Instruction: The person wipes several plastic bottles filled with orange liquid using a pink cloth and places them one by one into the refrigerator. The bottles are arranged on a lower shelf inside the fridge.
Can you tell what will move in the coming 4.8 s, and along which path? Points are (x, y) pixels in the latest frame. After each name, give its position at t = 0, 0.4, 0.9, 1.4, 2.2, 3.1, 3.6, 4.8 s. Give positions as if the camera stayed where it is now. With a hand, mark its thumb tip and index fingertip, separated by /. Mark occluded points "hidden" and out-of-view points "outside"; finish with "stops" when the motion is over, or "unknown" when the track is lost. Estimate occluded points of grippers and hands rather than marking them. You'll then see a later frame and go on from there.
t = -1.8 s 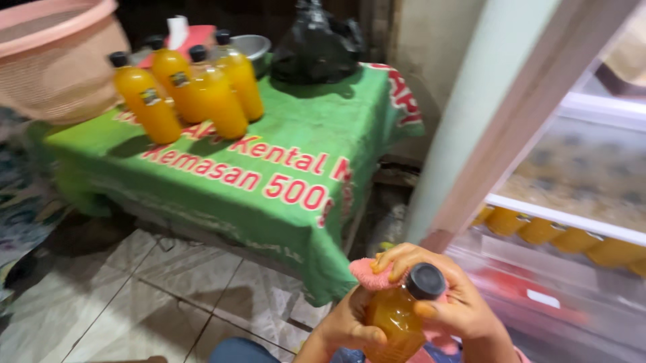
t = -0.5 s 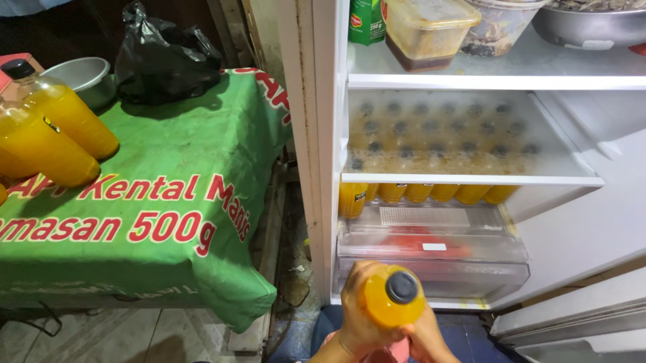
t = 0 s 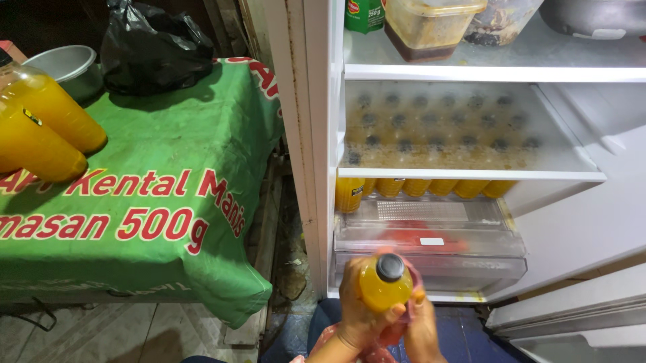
pink cloth: (404, 315) (403, 314) (425, 237) (396, 255) (385, 251) (358, 266) (377, 285) (426, 331)
orange juice bottle with black cap: (385, 284) (392, 278) (400, 224) (382, 202) (376, 209) hidden hidden outside
left hand: (405, 306)/(382, 263) (411, 304)/(386, 259) (391, 250)/(380, 231) (330, 209)/(302, 202) (328, 224)/(297, 219) (339, 227)/(308, 226) (329, 217)/(304, 208) (422, 324)/(423, 311)
right hand: (417, 289)/(403, 270) (380, 321)/(404, 274) (379, 246)/(398, 224) (365, 223)/(388, 216) (369, 235)/(388, 230) (336, 258)/(335, 256) (374, 274)/(371, 271) (442, 353)/(439, 318)

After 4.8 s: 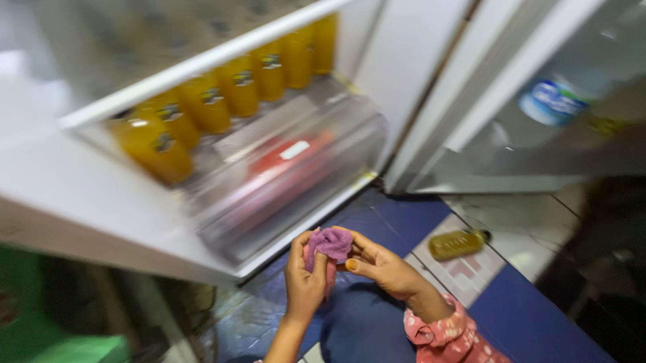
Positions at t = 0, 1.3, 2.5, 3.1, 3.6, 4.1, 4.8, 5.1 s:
pink cloth: (329, 252) (452, 242) (369, 242) (303, 326) (281, 328) (267, 317) (259, 323) (251, 343)
orange juice bottle with black cap: (457, 244) (478, 244) (377, 346) outside outside outside outside outside
left hand: (323, 248)/(318, 236) (447, 244)/(442, 237) (380, 319)/(348, 253) outside/(270, 289) outside/(195, 305) outside/(174, 332) outside/(175, 332) outside/(194, 340)
right hand: (348, 263)/(334, 231) (463, 235)/(473, 247) (396, 264)/(363, 216) (305, 321)/(287, 274) (253, 312)/(239, 271) (266, 296)/(239, 277) (261, 321)/(259, 271) (254, 361)/(247, 293)

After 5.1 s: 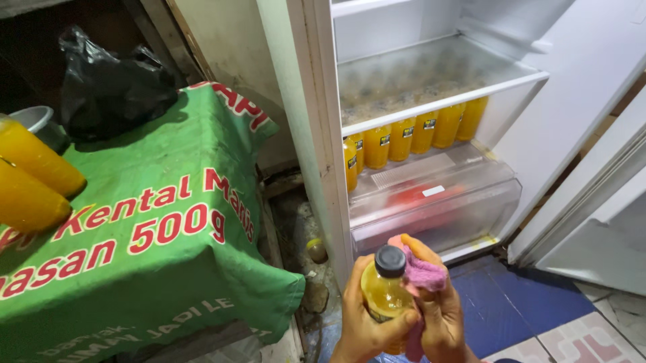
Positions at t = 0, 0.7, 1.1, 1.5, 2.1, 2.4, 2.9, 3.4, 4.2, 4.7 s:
pink cloth: (420, 282) (419, 279) (419, 277) (414, 281) (403, 337) (427, 262) (414, 193) (398, 216) (396, 199) (323, 256)
orange juice bottle with black cap: (388, 294) (392, 313) (379, 309) (370, 310) (374, 297) (389, 245) (400, 181) (380, 164) (366, 169) (366, 169)
left hand: (414, 314)/(391, 261) (419, 335)/(378, 275) (409, 333)/(367, 271) (406, 322)/(373, 268) (402, 310)/(357, 264) (418, 253)/(374, 227) (415, 191)/(377, 174) (390, 177)/(357, 163) (403, 217)/(388, 190) (254, 266)/(241, 262)
right hand: (424, 291)/(418, 250) (394, 293)/(375, 287) (418, 279)/(398, 271) (423, 281)/(396, 255) (393, 297)/(380, 285) (416, 281)/(418, 244) (393, 206)/(399, 173) (379, 192)/(386, 181) (371, 197)/(385, 185) (314, 253)/(312, 229)

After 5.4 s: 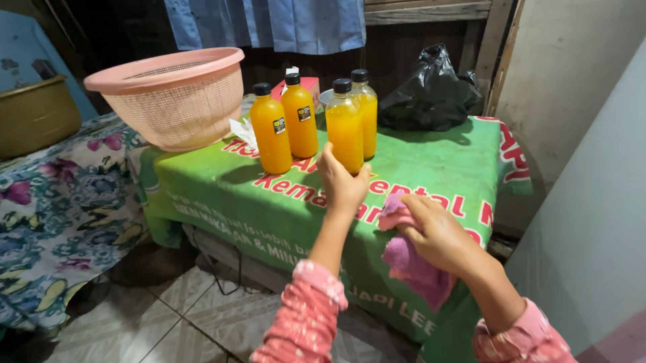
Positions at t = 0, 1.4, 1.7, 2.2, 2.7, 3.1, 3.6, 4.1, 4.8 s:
pink cloth: (414, 257) outside outside outside outside outside outside outside outside
orange juice bottle with black cap: (344, 129) (473, 329) outside outside outside outside outside outside outside
left hand: (367, 164)/(329, 142) outside/(455, 313) outside outside outside outside outside outside outside
right hand: (405, 225)/(397, 204) outside/(586, 313) outside outside outside outside outside outside outside

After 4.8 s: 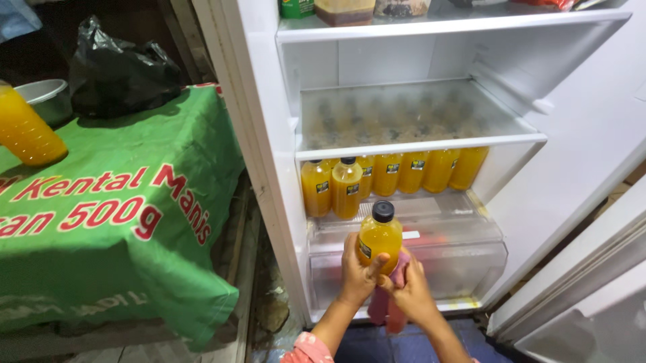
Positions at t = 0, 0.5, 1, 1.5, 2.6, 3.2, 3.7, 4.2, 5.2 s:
pink cloth: (392, 292) (397, 253) (395, 250) (371, 226) (107, 147) (103, 135) (95, 148) (90, 203) outside
orange juice bottle with black cap: (380, 240) (382, 204) (377, 187) stops
orange juice bottle with black cap: (25, 129) (25, 129) (25, 129) (25, 129) (25, 129) (40, 92) (46, 101) outside outside
left hand: (387, 258)/(372, 236) (392, 217)/(366, 200) (394, 221)/(363, 200) (353, 241)/(348, 225) (63, 128)/(26, 116) (75, 101)/(13, 100) (79, 120)/(39, 109) (28, 177)/outside outside/(276, 314)
right hand: (378, 277)/(392, 242) (396, 233)/(398, 203) (396, 213)/(394, 200) (359, 233)/(384, 212) (85, 100)/(81, 87) (78, 84)/(87, 79) (58, 79)/(64, 84) (44, 132)/(38, 125) outside

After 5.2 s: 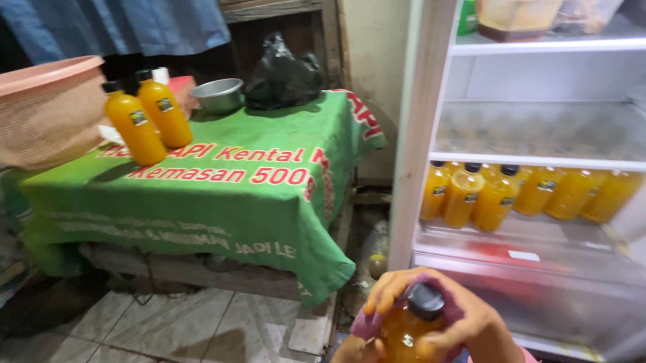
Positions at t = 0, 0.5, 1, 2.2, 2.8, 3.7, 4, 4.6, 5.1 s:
pink cloth: (409, 297) (434, 298) (421, 329) (461, 355) (495, 351) (531, 255) (521, 242) (508, 275) (351, 283)
orange juice bottle with black cap: (412, 325) (422, 310) (396, 330) (449, 317) (504, 299) (537, 216) (529, 202) (531, 197) (531, 197)
left hand: (381, 329)/(393, 294) (418, 318)/(395, 280) outside/(393, 300) (446, 344)/(413, 291) (508, 332)/(458, 282) (452, 310)/(422, 279) (446, 306)/(417, 278) (450, 319)/(426, 286) (364, 280)/(364, 269)
right hand: (424, 349)/(384, 306) (415, 330)/(399, 285) (410, 318)/(395, 314) (443, 349)/(445, 308) (485, 332)/(501, 300) (510, 229)/(543, 217) (503, 218)/(534, 213) (516, 262)/(510, 235) (373, 318)/(374, 244)

